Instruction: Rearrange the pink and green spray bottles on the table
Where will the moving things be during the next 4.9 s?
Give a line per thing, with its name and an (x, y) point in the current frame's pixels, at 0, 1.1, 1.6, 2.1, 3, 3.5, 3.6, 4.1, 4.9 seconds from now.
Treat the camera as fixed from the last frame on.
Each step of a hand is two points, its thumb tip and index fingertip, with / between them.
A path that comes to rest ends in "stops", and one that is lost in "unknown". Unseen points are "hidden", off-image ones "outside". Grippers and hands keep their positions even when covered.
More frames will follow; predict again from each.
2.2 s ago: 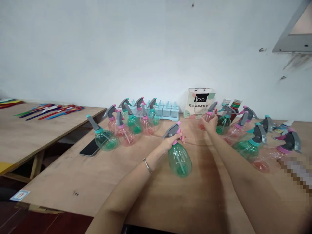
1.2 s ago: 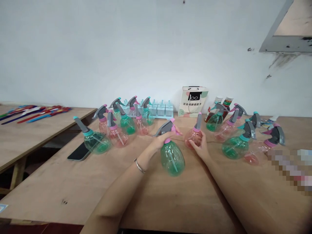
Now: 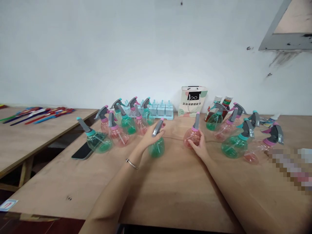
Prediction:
green spray bottle with pink collar: (157, 144) (135, 134) stops
pink spray bottle: (193, 136) (190, 140) (184, 151) (170, 162) (181, 157) (183, 165) (182, 165) (179, 162) (163, 145)
green spray bottle with teal collar: (235, 144) (235, 144) (235, 144) (235, 144) (202, 148) stops
right hand: (188, 140)/(196, 130) (185, 145)/(192, 131) (179, 159)/(182, 140) unknown

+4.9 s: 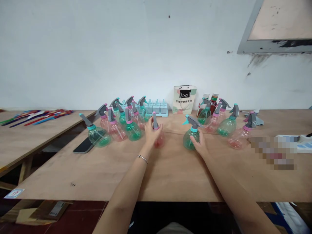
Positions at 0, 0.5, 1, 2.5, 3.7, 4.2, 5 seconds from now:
pink spray bottle: (157, 135) (155, 116) (157, 113) stops
green spray bottle with teal collar: (191, 137) (191, 137) (186, 137) (160, 143) (160, 155) (165, 153) (163, 146)
pink spray bottle: (213, 122) (213, 122) (213, 122) (187, 132) stops
left hand: (162, 125)/(156, 118) (159, 116)/(151, 112) (161, 116)/(156, 112) (167, 133)/(165, 125) (159, 135)/(167, 132) (165, 135)/(167, 136) (162, 131)/(161, 130)
right hand: (190, 136)/(194, 128) (189, 135)/(193, 128) (185, 137)/(187, 127) (182, 138)/(191, 130) stops

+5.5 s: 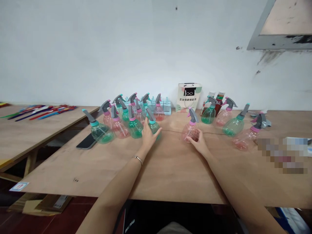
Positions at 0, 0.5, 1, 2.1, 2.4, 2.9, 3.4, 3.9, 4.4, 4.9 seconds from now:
green spray bottle with teal collar: (154, 128) (155, 121) (156, 119) stops
pink spray bottle: (191, 131) (189, 132) (189, 132) (170, 143) (170, 143) (171, 144) (173, 150) (172, 147) (170, 145) (167, 144)
green spray bottle with teal collar: (208, 114) (208, 114) (208, 114) (208, 114) (208, 113) (208, 112) (207, 113) (193, 132) (191, 134) (192, 135)
left hand: (160, 127)/(147, 116) (161, 123)/(149, 117) (162, 122)/(150, 115) (175, 134)/(179, 126) (178, 137)/(180, 128) (171, 132)/(170, 132) (175, 135)/(176, 133) (172, 133)/(171, 132) unknown

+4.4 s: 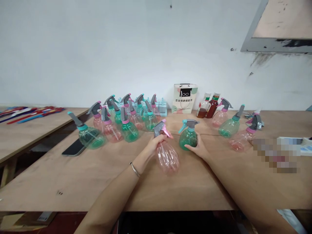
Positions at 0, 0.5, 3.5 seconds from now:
pink spray bottle: (166, 150) (163, 149) (148, 130)
green spray bottle with teal collar: (188, 137) (188, 137) (174, 162)

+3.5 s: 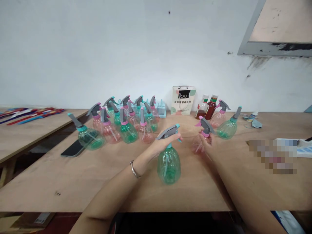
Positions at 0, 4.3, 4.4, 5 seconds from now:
green spray bottle with teal collar: (169, 162) (165, 112) stops
green spray bottle with teal collar: (228, 128) (209, 130) (205, 132) (192, 141)
left hand: (181, 134)/(179, 140) (179, 134)/(182, 128) (178, 133)/(182, 128) (176, 124)/(175, 129)

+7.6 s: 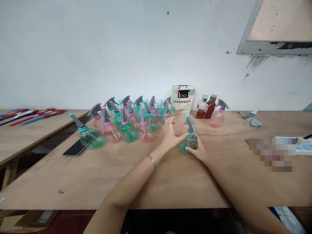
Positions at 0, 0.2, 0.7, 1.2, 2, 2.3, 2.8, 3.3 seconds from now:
green spray bottle with teal collar: (189, 142) (184, 146) (167, 153) (166, 154) (167, 162) (167, 162) (163, 156) (165, 151)
pink spray bottle: (217, 117) (217, 117) (217, 117) (209, 124) (191, 139) stops
left hand: (185, 133)/(174, 117) (192, 141)/(180, 120) (176, 141)/(176, 133) (177, 145)/(181, 129) (175, 136)/(173, 143) (175, 139)/(174, 141) (169, 134)/(167, 141) (170, 133)/(169, 134)
right hand: (185, 147)/(190, 133) (180, 154)/(183, 137) (216, 116)/(230, 113) unknown

